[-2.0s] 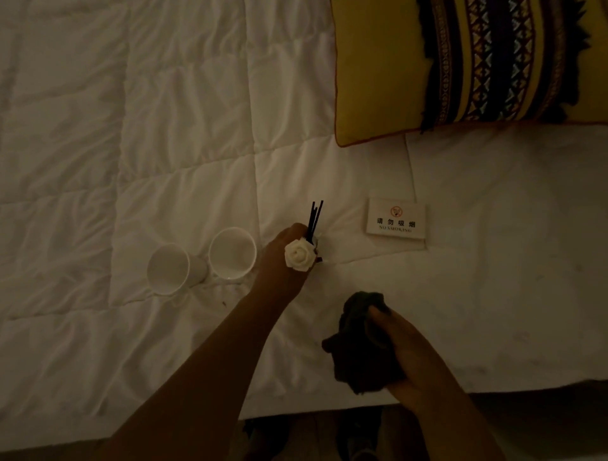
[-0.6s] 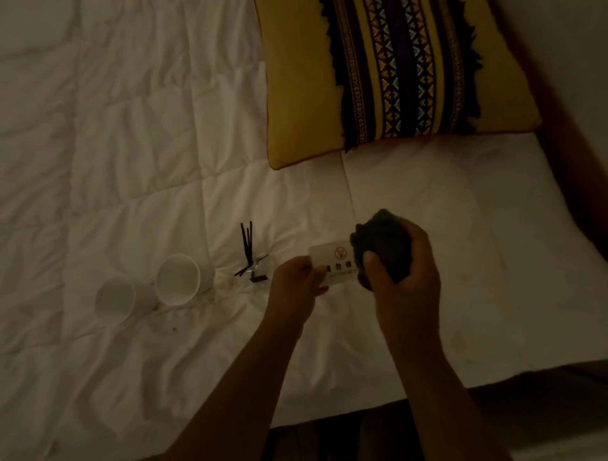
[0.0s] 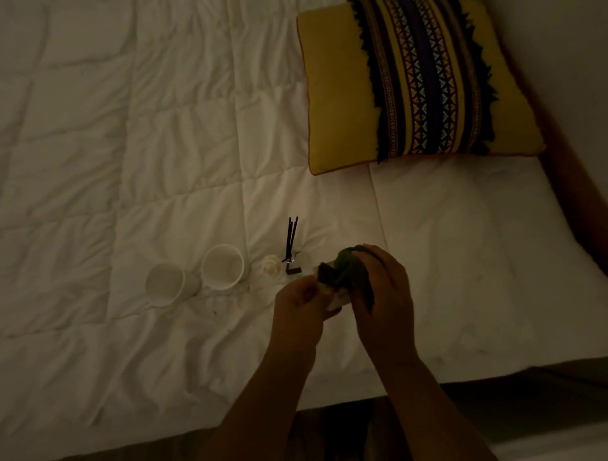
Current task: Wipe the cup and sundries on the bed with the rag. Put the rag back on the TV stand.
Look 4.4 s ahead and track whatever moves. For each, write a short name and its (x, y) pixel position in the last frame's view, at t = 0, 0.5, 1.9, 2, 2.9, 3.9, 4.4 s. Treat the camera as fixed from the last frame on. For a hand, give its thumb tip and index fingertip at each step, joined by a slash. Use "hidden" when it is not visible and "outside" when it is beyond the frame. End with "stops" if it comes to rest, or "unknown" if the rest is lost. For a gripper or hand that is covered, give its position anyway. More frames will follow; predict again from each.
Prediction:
green rag: (348, 271) (328, 281) (382, 337) (379, 338) hidden hidden hidden
no-smoking sign: (336, 298) (311, 302) (365, 244) (366, 245) hidden hidden hidden
left hand: (330, 289)/(337, 279) (315, 286)/(326, 283) (346, 251)/(345, 246) (347, 260)/(346, 252) unknown
right hand: (350, 276)/(360, 252) (325, 295)/(335, 262) (377, 340)/(379, 314) (375, 338)/(371, 314) unknown

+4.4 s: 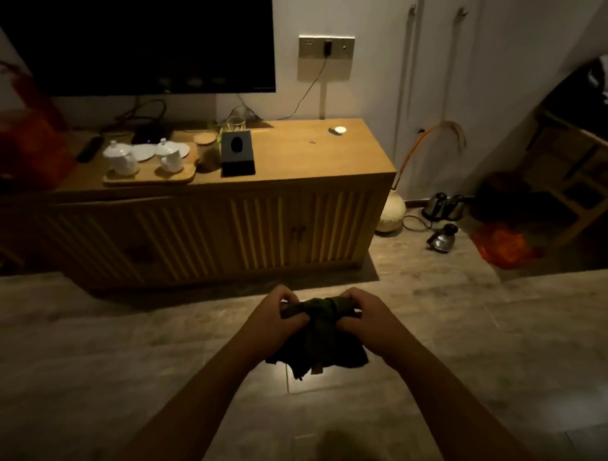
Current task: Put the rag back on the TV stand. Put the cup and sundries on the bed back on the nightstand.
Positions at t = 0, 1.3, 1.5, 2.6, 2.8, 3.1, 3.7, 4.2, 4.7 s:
green rag: (319, 335) (310, 162) (315, 159) hidden hidden hidden hidden hidden hidden
left hand: (307, 313)/(300, 307) (301, 161)/(294, 159) (302, 157)/(298, 150) outside outside unknown
right hand: (337, 322)/(335, 310) (321, 160)/(327, 158) (326, 158)/(334, 159) outside outside unknown

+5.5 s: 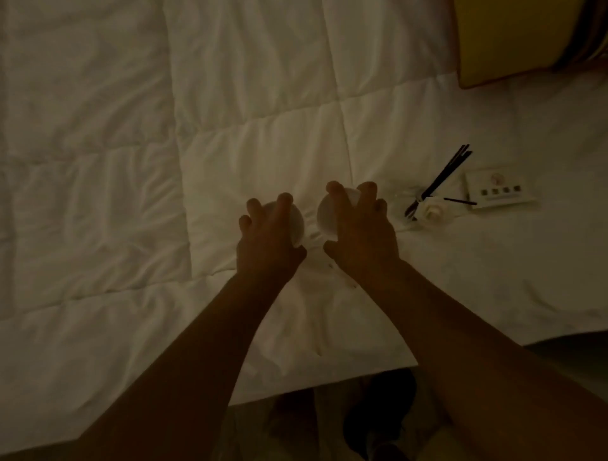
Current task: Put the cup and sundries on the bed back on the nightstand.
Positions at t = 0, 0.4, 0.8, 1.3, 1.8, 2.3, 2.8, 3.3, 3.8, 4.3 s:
reed diffuser with white rose: (424, 202) (424, 202) (424, 202) (424, 202) (424, 202) (424, 202) (424, 202) (424, 200) outside outside
no-smoking sign: (499, 186) (499, 186) (499, 186) (499, 186) (499, 186) (499, 186) (499, 186) (482, 194) outside outside
white cup: (282, 224) (384, 300) outside outside outside stops
white cup: (339, 213) (451, 316) outside outside outside outside stops
left hand: (302, 249)/(288, 198) (394, 333)/(412, 269) outside outside outside outside (406, 229)/(381, 196) (437, 218)/(425, 190) outside outside
right hand: (326, 243)/(334, 183) (420, 334)/(464, 276) outside outside outside outside (509, 202)/(537, 188) (479, 192)/(505, 188) outside outside

